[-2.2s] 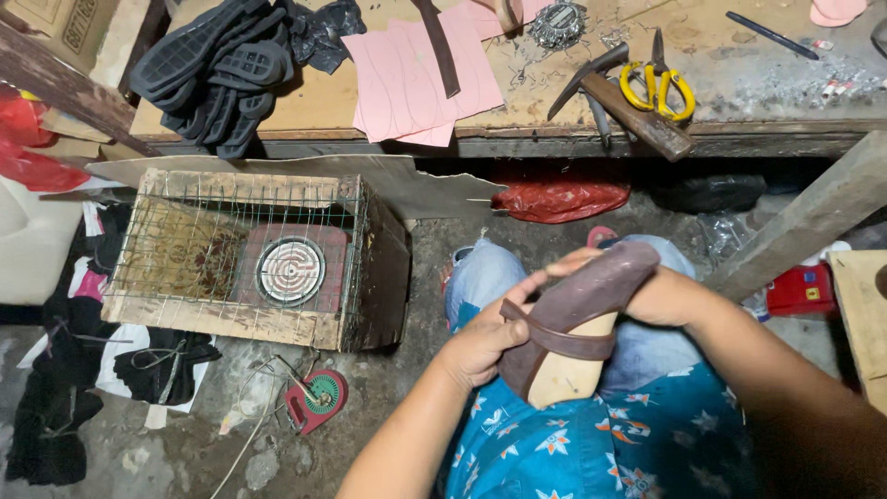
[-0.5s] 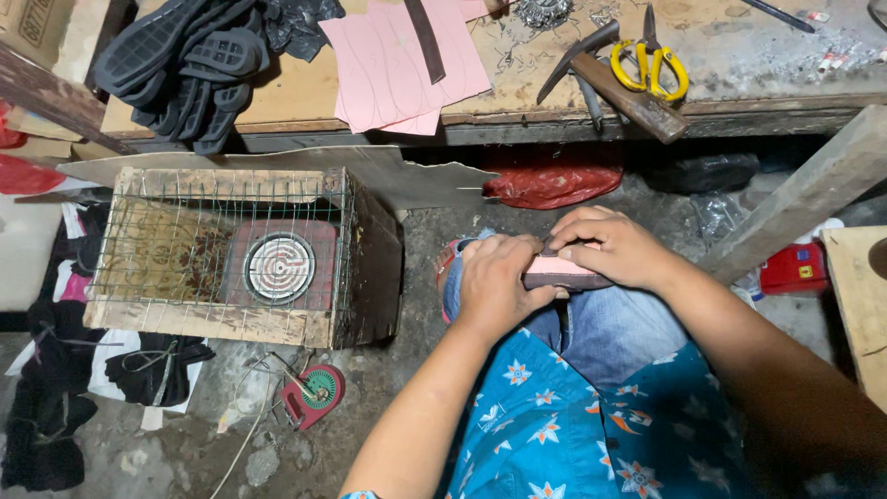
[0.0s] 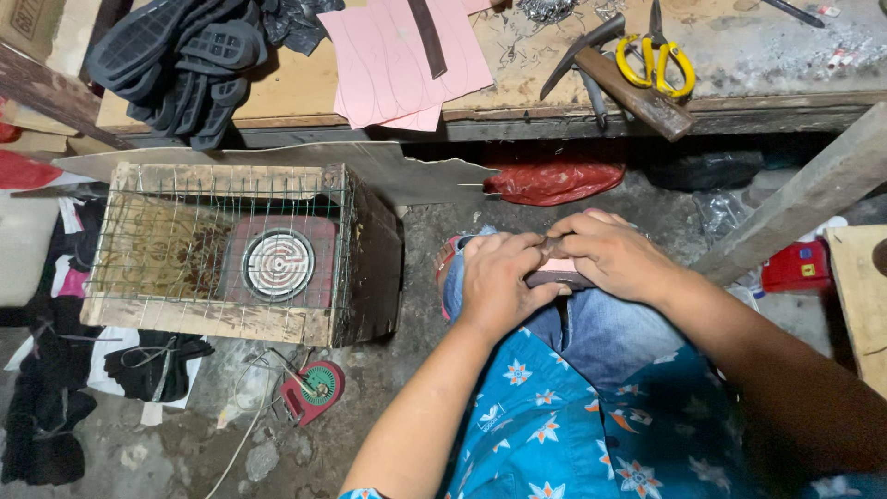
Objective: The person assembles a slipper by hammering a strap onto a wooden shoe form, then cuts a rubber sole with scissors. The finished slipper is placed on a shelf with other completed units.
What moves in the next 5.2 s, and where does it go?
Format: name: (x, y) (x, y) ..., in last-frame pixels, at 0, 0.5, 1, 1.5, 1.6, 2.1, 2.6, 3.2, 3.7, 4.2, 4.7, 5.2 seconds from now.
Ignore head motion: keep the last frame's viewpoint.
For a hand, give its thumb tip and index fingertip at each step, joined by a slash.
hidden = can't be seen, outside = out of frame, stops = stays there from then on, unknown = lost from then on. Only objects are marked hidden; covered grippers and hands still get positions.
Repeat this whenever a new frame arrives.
brown strapped slipper on wooden last: (554, 266) (565, 271) (566, 269) (564, 268) (565, 268) (565, 272) (564, 263) (586, 265) (581, 267) (576, 273) (580, 269) (575, 275)
wooden-handled hammer: (621, 87) (621, 87) (621, 87) (621, 87) (621, 87) (621, 87) (621, 87) (614, 71) (636, 153) (657, 295) (615, 299) (631, 291)
left hand: (563, 295)/(547, 259) (559, 300)/(553, 291) (558, 285)/(549, 278) (554, 279)/(542, 270) (552, 277)/(543, 267) (553, 289)/(537, 259) (549, 277)/(550, 252) (550, 281)/(546, 265) (547, 270)/(541, 261) (568, 310)/(545, 262) (563, 303)/(545, 259) (567, 306)/(541, 250)
right hand: (576, 261)/(557, 254) (579, 267)/(563, 261) (579, 264)/(565, 259) (581, 265)/(561, 256) (581, 268)/(562, 257) (570, 293)/(563, 270) (565, 280)/(562, 271) (626, 125)/(634, 66) (646, 198)/(634, 168) (659, 335)/(676, 289) (612, 330)/(639, 324) (628, 330)/(632, 302)

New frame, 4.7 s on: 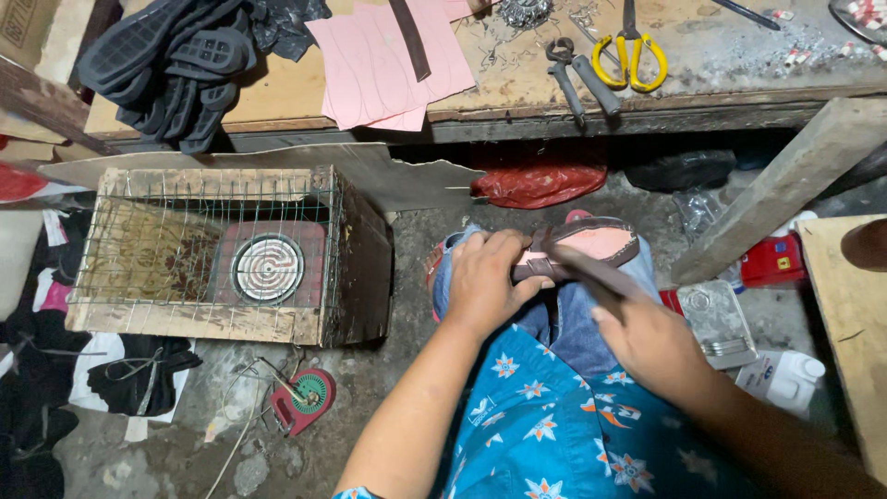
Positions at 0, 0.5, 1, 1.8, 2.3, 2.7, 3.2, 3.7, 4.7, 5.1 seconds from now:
brown strapped slipper on wooden last: (561, 251) (557, 257) (567, 248) (530, 211) (493, 224) (513, 239) (515, 259) (541, 267) (578, 135) outside
wooden-handled hammer: (596, 281) (610, 269) (589, 277) (674, 285) (598, 268) (614, 137) (614, 48) (622, 61) stops
left hand: (547, 285)/(527, 243) (551, 288)/(523, 234) (547, 287)/(521, 230) (533, 244)/(520, 191) (451, 234)/(529, 236) (498, 260)/(515, 230) (496, 258)/(522, 239) (516, 250)/(553, 239) (543, 93)/(592, 96) outside
right hand: (595, 312)/(620, 306) (609, 308)/(612, 283) (592, 311)/(612, 288) (658, 296)/(647, 298) (590, 285)/(575, 278) (611, 169)/(632, 136) (619, 72)/(640, 32) (569, 245)/(570, 176) (623, 89)/(595, 52) outside

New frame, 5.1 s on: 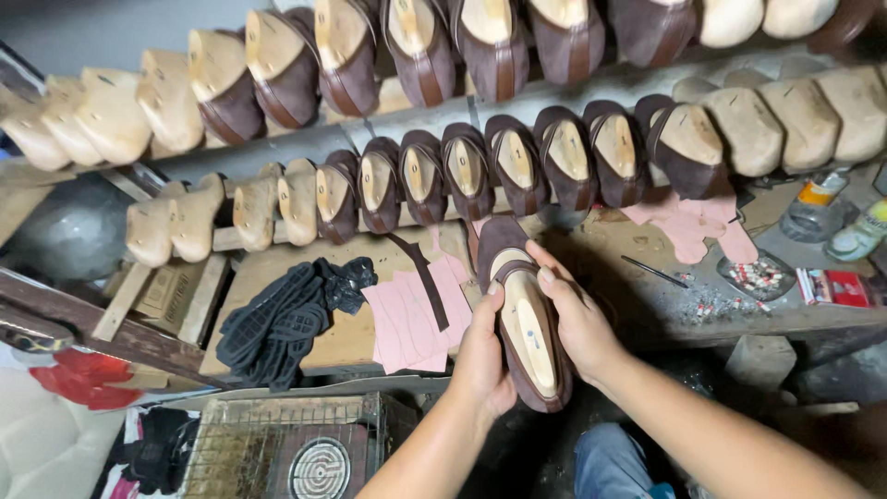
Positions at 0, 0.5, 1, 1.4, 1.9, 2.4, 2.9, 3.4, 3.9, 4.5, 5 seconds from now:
brown strapped slipper on wooden last: (523, 312) (458, 286) (296, 193) outside outside outside outside outside hidden hidden hidden
left hand: (494, 287)/(533, 284) (411, 257)/(474, 247) (239, 171)/(338, 164) outside (207, 257)/(280, 252) (233, 272)/(285, 262) (235, 302)/(285, 291) (288, 322)/(321, 316) (455, 396)/(442, 365) (448, 405)/(431, 360) (446, 388)/(433, 348)
right hand: (546, 272)/(527, 245) (488, 242)/(476, 188) (315, 384)/(358, 158) (149, 201)/outside outside outside outside (222, 20)/outside (493, 405)/(486, 371) (480, 396)/(482, 361) (487, 382)/(491, 363)

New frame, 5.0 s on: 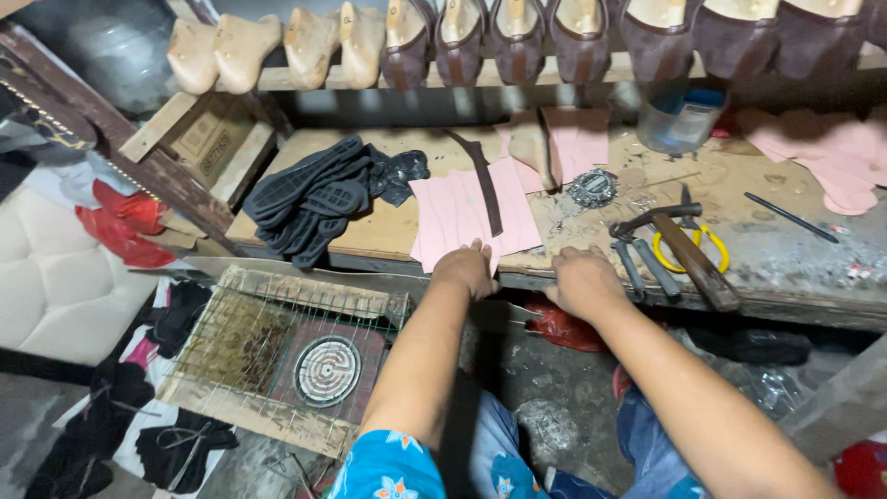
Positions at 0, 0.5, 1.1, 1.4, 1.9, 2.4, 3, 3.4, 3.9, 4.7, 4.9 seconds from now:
left hand: (498, 288)/(490, 243) (496, 291)/(489, 248) (498, 299)/(487, 248) (498, 300)/(486, 248) (504, 304)/(488, 252) (502, 308)/(487, 250) (514, 305)/(494, 246) (511, 295)/(496, 244) (507, 296)/(493, 245) (275, 185)/(261, 199) (263, 180)/(266, 194)
right hand: (550, 290)/(560, 270) (543, 268)/(520, 245) (546, 288)/(528, 255) (545, 303)/(540, 256) (554, 306)/(561, 266) (559, 305)/(560, 267) (562, 306)/(567, 263) (564, 301)/(569, 260) (558, 279)/(530, 239) (553, 269)/(528, 247) (553, 269)/(528, 246)

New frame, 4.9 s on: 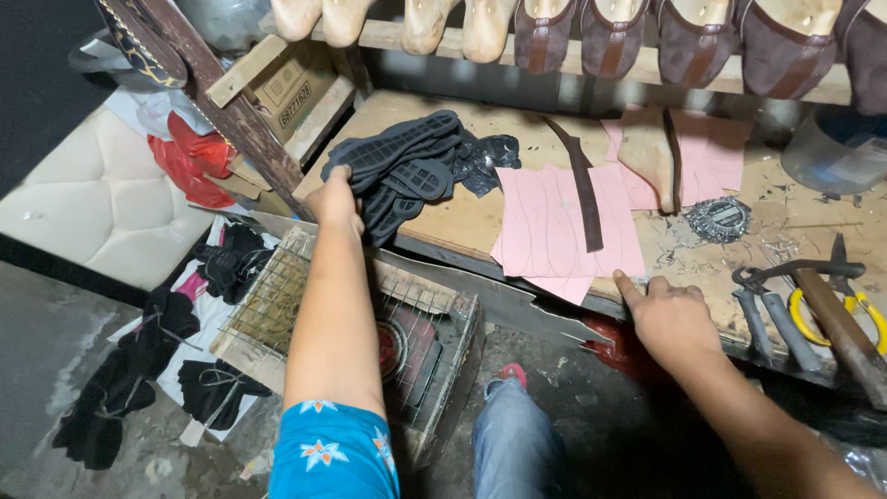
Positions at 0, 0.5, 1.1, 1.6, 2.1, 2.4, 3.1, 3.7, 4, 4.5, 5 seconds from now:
wooden-handled hammer: (836, 323) (836, 323) (836, 323) (836, 321) (848, 305) outside outside stops
yellow-handled scissors: (838, 301) (838, 301) (838, 301) (838, 301) (838, 301) (838, 301) (833, 304) (829, 299) (843, 321) (677, 402) (693, 478)
stack of black rubber soles: (391, 150) (394, 149) (532, 151) (573, 254) (567, 255) (567, 255) (579, 253) (600, 269) stops
black ribbed rubber sole: hidden hidden hidden hidden hidden hidden hidden (558, 262) (570, 305) (596, 358) (612, 390)
left hand: (345, 150)/(344, 165) (364, 133)/(365, 146) (480, 157)/(497, 153) (548, 292)/(539, 278) (553, 434)/(544, 411) (555, 403)/(539, 365) (561, 306)/(547, 286) (511, 289)/(516, 284) (545, 348)/(547, 310) (607, 398)/(609, 377) (598, 366)/(597, 331)
right hand: (651, 306)/(622, 272) (648, 307)/(623, 274) (653, 349)/(663, 303) (815, 397)/(840, 372) (868, 355)/outside outside (815, 324)/(850, 330) (802, 302)/(843, 328) (850, 316)/(833, 318) (655, 427)/(656, 400) outside/(672, 461)

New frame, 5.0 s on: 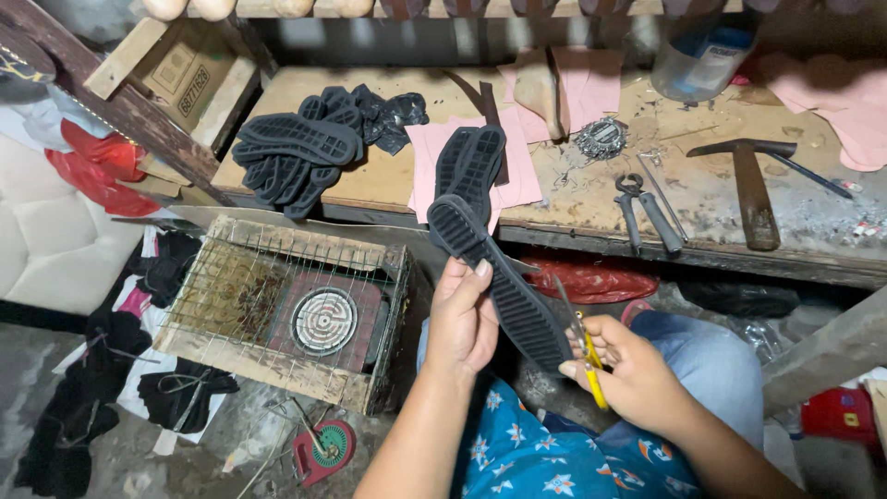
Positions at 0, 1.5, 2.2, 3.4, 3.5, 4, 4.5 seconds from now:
yellow-handled scissors: (588, 349) (599, 370) (596, 368) (587, 370) (585, 369) (582, 367) (580, 362)
black ribbed rubber sole: (500, 284) (477, 290) (487, 297) (486, 314) (487, 315) (493, 322) (502, 326)
left hand: (486, 266)/(483, 238) (482, 299)/(475, 268) (494, 311)/(487, 281) (490, 313)/(495, 299) (491, 313)/(496, 299) (499, 316)/(503, 301) (506, 323)/(511, 300)
right hand: (566, 373)/(569, 339) (581, 399)/(590, 350) (574, 400)/(594, 359) (572, 410)/(586, 360) (573, 401)/(583, 353) (582, 396)/(583, 355) (565, 397)/(580, 353)

